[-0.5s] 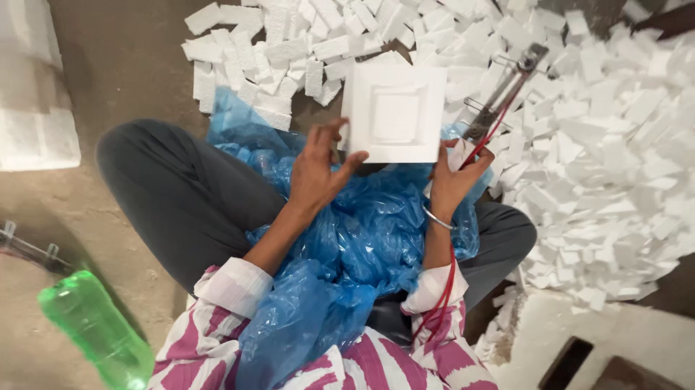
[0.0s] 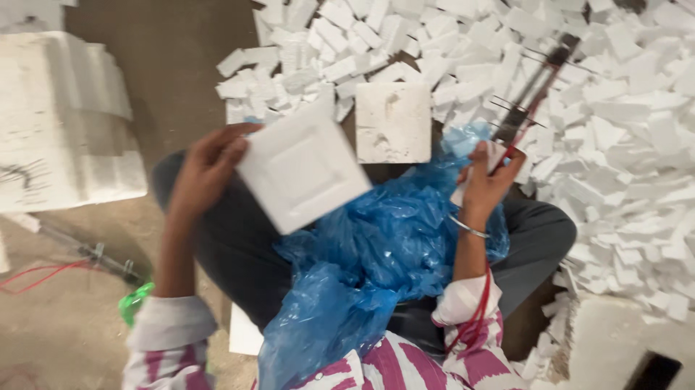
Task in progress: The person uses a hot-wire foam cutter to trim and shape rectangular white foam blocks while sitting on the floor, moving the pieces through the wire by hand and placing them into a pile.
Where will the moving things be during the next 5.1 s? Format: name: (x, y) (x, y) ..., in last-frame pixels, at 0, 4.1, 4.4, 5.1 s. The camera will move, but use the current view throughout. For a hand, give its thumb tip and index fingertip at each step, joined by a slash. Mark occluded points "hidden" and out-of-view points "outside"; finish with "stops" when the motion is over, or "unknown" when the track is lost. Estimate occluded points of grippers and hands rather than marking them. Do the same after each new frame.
hot-wire foam cutter with red cable: (529, 100) (585, 108) (573, 81) (594, 45)
left hand: (240, 148)/(251, 136) outside outside (256, 80)/(236, 87)
right hand: (483, 145)/(498, 146) (516, 142)/(541, 146) (521, 126)/(549, 127) (550, 95)/(560, 102)

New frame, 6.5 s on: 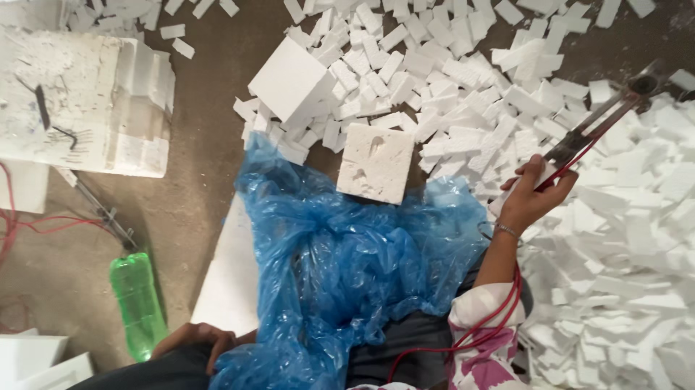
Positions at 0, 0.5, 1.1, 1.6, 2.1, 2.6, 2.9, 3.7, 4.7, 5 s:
hot-wire foam cutter with red cable: (592, 128) (614, 105) (608, 112) (585, 111) (597, 82) (609, 45) (604, 54) (571, 90) (618, 93) (625, 84)
square white foam block: (291, 81) (291, 81) (291, 81) (291, 81) (291, 81) (291, 81) (308, 80) (351, 49) (328, 3) (453, 14)
left hand: (207, 323)/(208, 367) (236, 237)/(260, 250) (226, 218)/(256, 224) (223, 233)/(244, 235) (227, 224)/(231, 228) (265, 108)/(231, 77) (296, 96)/(278, 70) (337, 85)/(317, 43) (327, 43)/outside (432, 55)/(425, 4)
right hand: (537, 155)/(550, 162) (555, 138)/(565, 148) (555, 142)/(562, 156) (534, 139)/(546, 150) (544, 113)/(557, 118) (557, 81)/(569, 83) (552, 93)/(567, 94) (535, 102)/(556, 101) (580, 110)/(603, 112) (577, 99)/(587, 119)

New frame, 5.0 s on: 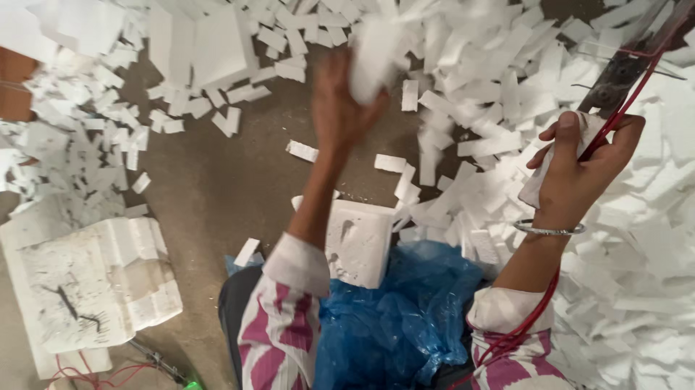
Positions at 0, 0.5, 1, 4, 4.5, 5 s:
hot-wire foam cutter with red cable: (628, 70) (642, 73) (633, 72) (570, 51) (588, 19) (577, 9)
square white foam block: (377, 56) (481, 61) (498, 160) (408, 159) stops
square white foam block: (223, 46) (223, 46) (223, 46) (223, 46) (223, 46) (250, 48)
square white foam block: (172, 43) (172, 43) (172, 43) (168, 9) hidden hidden
left hand: (378, 95)/(344, 52) (474, 66)/(451, 31) (498, 191)/(471, 149) (158, 51)/(126, 18) unknown
right hand: (567, 111)/(593, 126) (579, 106)/(602, 118) (570, 115)/(598, 116) (521, 97)/(550, 95) (530, 88)/(559, 89) (521, 80)/(543, 84)

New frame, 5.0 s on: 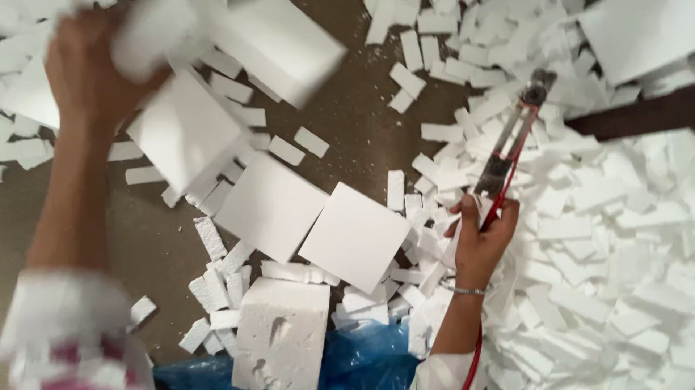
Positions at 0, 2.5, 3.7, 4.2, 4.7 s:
hot-wire foam cutter with red cable: (510, 143) (534, 141) (508, 141) (513, 139) (515, 123)
square white foam block: (277, 46) (410, 155) stops
square white foam block: hidden (377, 30) (395, 141) stops
left hand: (168, 104)/(143, 55) (328, 72)/(361, 31) outside unknown
right hand: (468, 193)/(484, 197) (482, 185)/(500, 193) (467, 189)/(488, 199) (466, 187)/(486, 195) (469, 176)/(490, 183)

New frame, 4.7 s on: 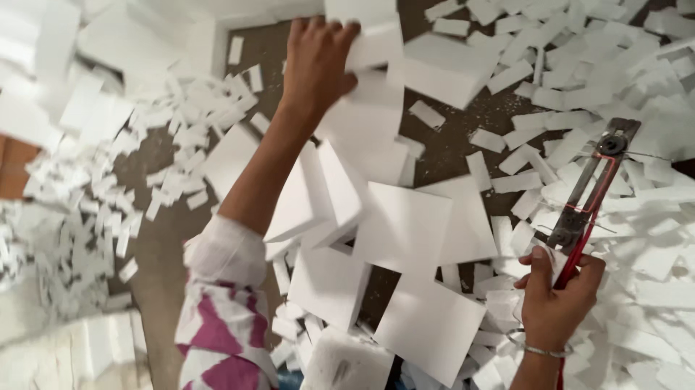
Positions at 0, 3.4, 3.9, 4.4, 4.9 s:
hot-wire foam cutter with red cable: (586, 195) (598, 211) (615, 217) (618, 219) (599, 217)
square white foam block: hidden hidden hidden (335, 37) (279, 160)
left hand: (349, 72)/(353, 21) (271, 110)/(256, 73) (271, 54)/(259, 24) (303, 71)/(292, 43) (233, 204)/(228, 153)
right hand: (533, 250)/(560, 260) (545, 263)/(572, 275) (553, 265)/(579, 280) (558, 268)/(587, 279) (544, 265)/(571, 277)

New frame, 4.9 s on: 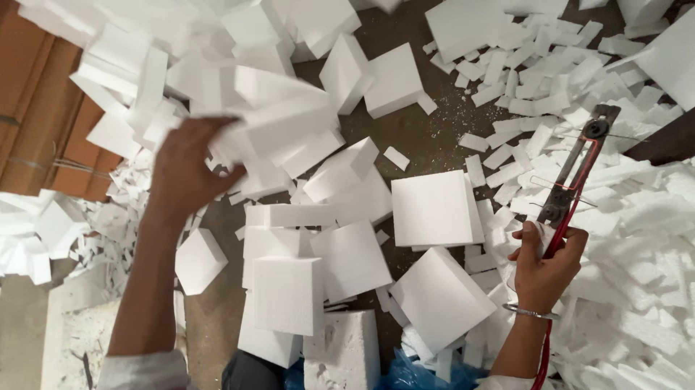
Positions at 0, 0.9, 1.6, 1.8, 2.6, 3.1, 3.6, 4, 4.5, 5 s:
hot-wire foam cutter with red cable: (573, 173) (512, 295) outside outside outside outside outside outside outside outside
square white foam block: (288, 295) outside outside stops
crumpled blue plastic sheet: (424, 375) (424, 375) (424, 375) (424, 375) (424, 375) (424, 375) (424, 375) (424, 375) outside outside
left hand: (240, 164)/(235, 116) outside outside outside outside outside outside outside outside outside
right hand: (525, 220)/(550, 231) (484, 350)/(504, 351) outside outside outside outside outside outside outside outside

